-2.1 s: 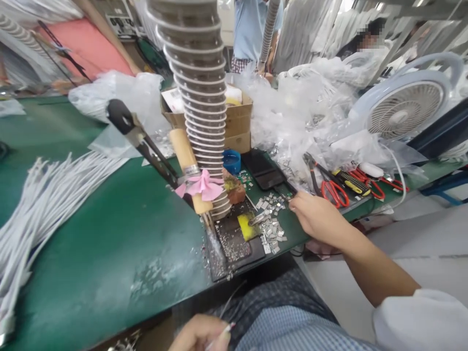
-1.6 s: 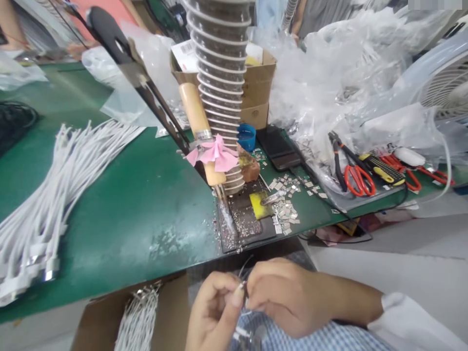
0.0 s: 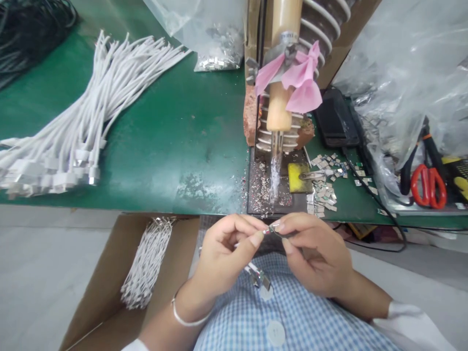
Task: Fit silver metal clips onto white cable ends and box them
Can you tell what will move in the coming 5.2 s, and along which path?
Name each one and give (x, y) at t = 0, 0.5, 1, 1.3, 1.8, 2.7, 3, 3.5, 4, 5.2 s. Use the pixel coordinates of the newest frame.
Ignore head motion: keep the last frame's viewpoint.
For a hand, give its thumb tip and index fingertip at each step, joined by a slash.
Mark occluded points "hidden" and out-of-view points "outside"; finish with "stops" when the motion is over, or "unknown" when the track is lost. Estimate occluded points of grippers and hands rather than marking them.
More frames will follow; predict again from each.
bunch of white cables: (249, 259) (251, 248) (252, 243) (252, 245) (253, 247) (252, 246) (254, 246) (255, 249) (257, 262) (254, 256)
small silver metal clip: (273, 227) (276, 215) (277, 208) (277, 209) (277, 212) (277, 212) (278, 211) (278, 212) (281, 233) (277, 221)
thin solder wire: (279, 235) (280, 223) (280, 219) (280, 219) (279, 221) (278, 221) (279, 220) (279, 221) hidden hidden
left hand: (261, 235)/(260, 244) (265, 220)/(261, 228) (267, 216)/(261, 223) (267, 215)/(263, 222) (263, 219)/(261, 229) (266, 219)/(260, 225) (266, 220)/(261, 226) (266, 220)/(260, 228) (272, 239)/(266, 245) (267, 227)/(265, 236)
right hand: (290, 243)/(287, 253) (292, 232)/(290, 241) (291, 230)/(291, 236) (291, 227)/(291, 236) (289, 231)/(290, 238) (288, 231)/(288, 238) (287, 229)/(285, 235) (288, 230)/(286, 237) (298, 235)/(291, 241) (292, 229)/(288, 234)

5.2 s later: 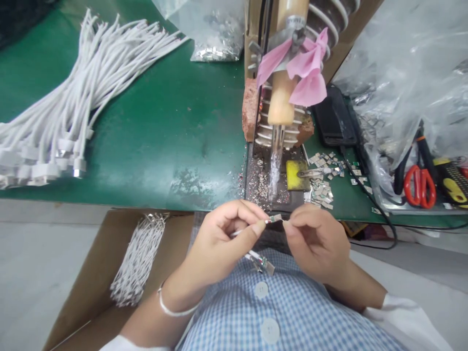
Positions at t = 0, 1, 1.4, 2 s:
left hand: (264, 224)/(262, 234) (263, 216)/(262, 222) (261, 219)/(261, 227) (262, 216)/(264, 224)
right hand: (289, 227)/(286, 232) (281, 223)/(278, 236) (281, 227)/(279, 245) (281, 220)/(280, 234)

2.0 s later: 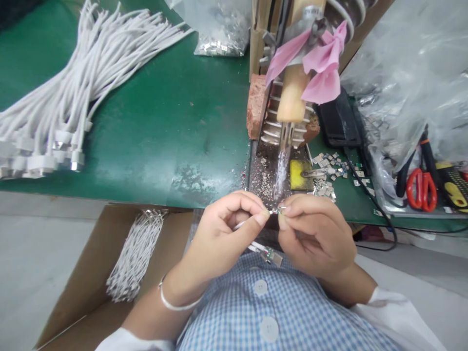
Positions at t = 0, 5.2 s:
bunch of white cables: (254, 245) (109, 275)
left hand: (266, 215)/(268, 223) (154, 240)/(150, 234)

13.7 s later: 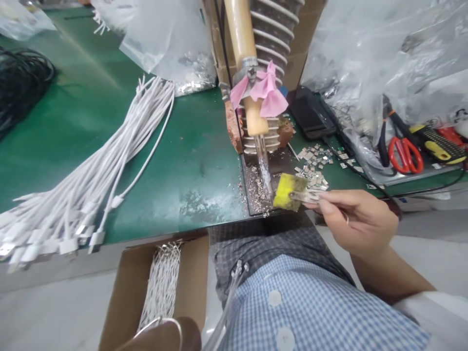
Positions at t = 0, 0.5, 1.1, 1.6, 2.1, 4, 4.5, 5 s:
bunch of white cables: hidden hidden (199, 285) (218, 258) (236, 250) (234, 245) (241, 243) (243, 242)
yellow sponge with metal clamp: (290, 193) (279, 189) (283, 190) (284, 192) (281, 174) stops
red-handled scissors: (404, 152) (404, 152) (404, 152) (404, 152) (404, 152) (404, 152) (400, 152) (376, 240)
right hand: (317, 204)/(317, 196) (314, 185)/(306, 187) (315, 197)/(313, 191) (315, 197)/(316, 193) (308, 190)/(303, 175) unknown

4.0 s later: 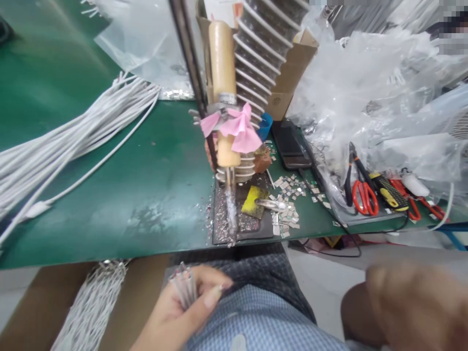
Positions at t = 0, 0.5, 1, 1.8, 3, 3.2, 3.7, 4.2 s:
bunch of white cables: (186, 288) (195, 285) (197, 285) (185, 292) (183, 294) (182, 294) (183, 297) (180, 286)
red-handled scissors: (364, 195) (364, 197) (336, 295) (251, 298) (251, 303) (250, 301) (255, 313) (241, 303)
left hand: (217, 287)/(224, 285) (226, 286)/(228, 296) (226, 286)/(225, 300) (217, 286)/(219, 295) (217, 289)/(219, 294) (218, 290)/(221, 294) (218, 292)/(218, 302) (214, 287)/(219, 288)

